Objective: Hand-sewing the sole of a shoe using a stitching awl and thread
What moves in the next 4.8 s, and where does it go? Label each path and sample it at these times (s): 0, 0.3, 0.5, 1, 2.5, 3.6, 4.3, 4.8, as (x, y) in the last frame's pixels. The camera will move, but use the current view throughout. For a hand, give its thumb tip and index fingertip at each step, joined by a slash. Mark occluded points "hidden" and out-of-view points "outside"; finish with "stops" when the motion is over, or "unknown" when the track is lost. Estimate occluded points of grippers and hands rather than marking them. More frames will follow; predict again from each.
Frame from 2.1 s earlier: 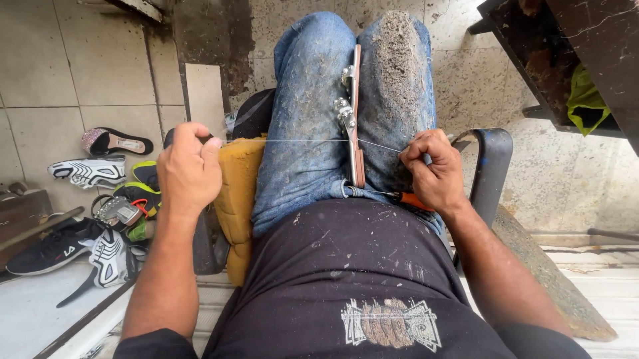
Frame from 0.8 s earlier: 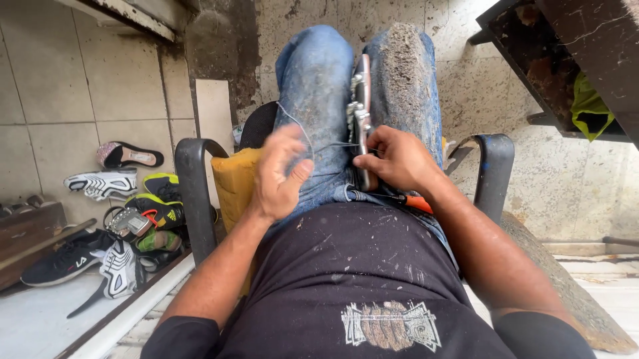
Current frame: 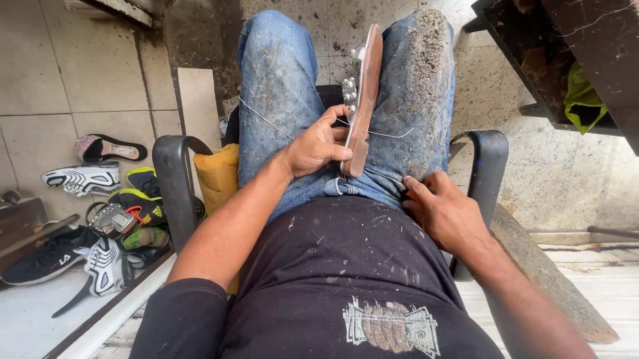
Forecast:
studded flat sandal with brown sole: (363, 103) (372, 102) (371, 103) (373, 102) (369, 106) (366, 103) (383, 107) (385, 119)
orange-handled stitching awl: (407, 193) (413, 186) (406, 178) (408, 178) (401, 167) (397, 164) (367, 139) (366, 149)
white sewing thread: (290, 137) (290, 137) (290, 137) (290, 137) (289, 129) (288, 127) (302, 141) (339, 145)
left hand: (353, 158)/(353, 114) (350, 162)/(356, 113) (350, 161)/(356, 114) (352, 151)/(359, 120) (356, 150)/(357, 130) (353, 147)/(352, 127) (372, 152)/(365, 128) (334, 149)/(335, 152)
right hand: (406, 204)/(408, 181) (414, 200)/(409, 175) (406, 190)/(403, 164) (407, 188)/(402, 161) (400, 180)/(392, 157) (394, 174)/(384, 156) (379, 149)/(382, 141) (367, 162)/(392, 160)

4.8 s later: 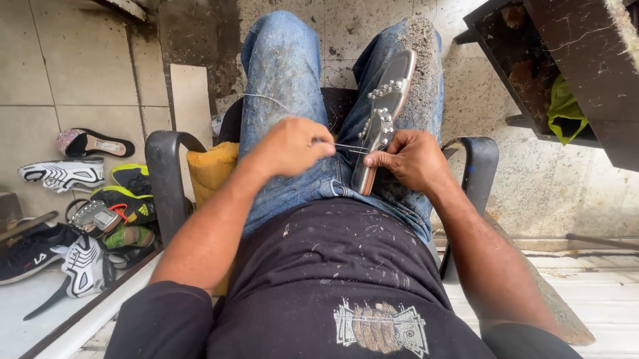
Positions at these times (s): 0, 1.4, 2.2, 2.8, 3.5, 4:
studded flat sandal with brown sole: (382, 122) (381, 131) (357, 122) (350, 122) (351, 123) (359, 126)
orange-handled stitching awl: (363, 151) hidden (488, 189) (440, 198) (386, 208) (386, 208)
white sewing thread: (337, 146) (354, 142) (389, 146) (368, 125) (375, 139) (380, 145)
left hand: (333, 149)/(333, 152) (344, 159)/(342, 156) (387, 180)/(367, 146) (353, 156)/(347, 118) (373, 157)/(351, 121) (369, 161)/(359, 124)
right hand: (364, 163)/(388, 162) (361, 148)/(382, 158) (381, 160)/(418, 163) (377, 200)/(376, 183) (388, 141)/(398, 140) (394, 167)/(397, 155)

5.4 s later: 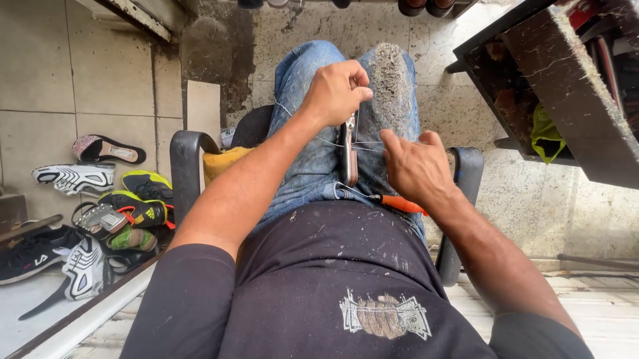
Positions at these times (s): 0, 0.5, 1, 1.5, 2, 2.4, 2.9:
white sewing thread: (366, 144) (364, 144) (369, 154) (363, 149) (337, 151) (327, 165) (322, 163)
left hand: (370, 94)/(365, 90) (377, 90)/(379, 66) (348, 153)/(339, 167) (182, 129)/(139, 102) (342, 152)/(337, 162) (322, 169)/(306, 192) (308, 171)/(301, 193)
right hand: (389, 149)/(388, 143) (376, 145)/(376, 139) (398, 165)/(401, 170) (391, 150)/(399, 164) (344, 158)/(367, 138) (332, 166)/(357, 155) (333, 157)/(353, 148)

